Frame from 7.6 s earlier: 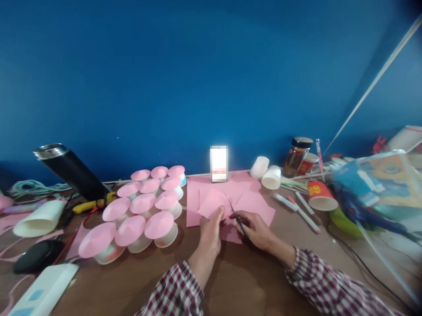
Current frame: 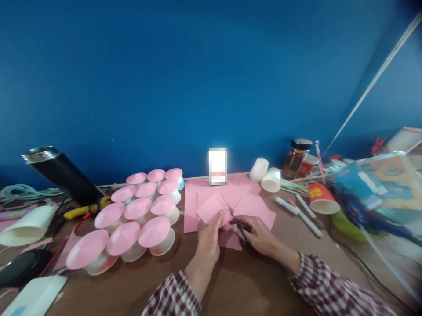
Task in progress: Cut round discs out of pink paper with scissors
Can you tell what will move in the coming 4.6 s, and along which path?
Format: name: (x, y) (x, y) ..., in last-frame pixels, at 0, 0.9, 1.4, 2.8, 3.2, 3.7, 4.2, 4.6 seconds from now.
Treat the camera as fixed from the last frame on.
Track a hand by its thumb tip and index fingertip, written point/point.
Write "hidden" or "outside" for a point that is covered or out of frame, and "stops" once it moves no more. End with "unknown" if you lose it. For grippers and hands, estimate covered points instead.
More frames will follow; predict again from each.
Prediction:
black-handled scissors: (236, 221) (237, 222) (237, 222) (237, 222) (239, 221) (252, 207) (251, 220) (247, 225)
right hand: (232, 227)/(230, 227) (233, 227)/(231, 227) (232, 228)/(230, 227) (233, 227)/(232, 229) (234, 225)/(234, 228) (245, 209)/(245, 199) (255, 229)/(243, 227) (246, 242)/(243, 236)

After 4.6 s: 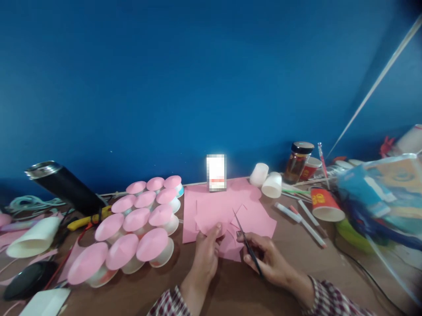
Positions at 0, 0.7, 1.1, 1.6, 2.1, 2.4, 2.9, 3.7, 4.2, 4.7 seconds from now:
black-handled scissors: (245, 237) (244, 237) (244, 237) (245, 234) (244, 234) (244, 235) (242, 235) (234, 232) stops
right hand: (244, 255)/(241, 249) (242, 253)/(238, 244) (241, 250)/(237, 242) (240, 242)/(237, 236) (240, 242)/(237, 237) (239, 244)/(237, 238) (237, 245)/(236, 239) (230, 244)/(229, 238) (231, 241)/(226, 234) (231, 241)/(227, 237)

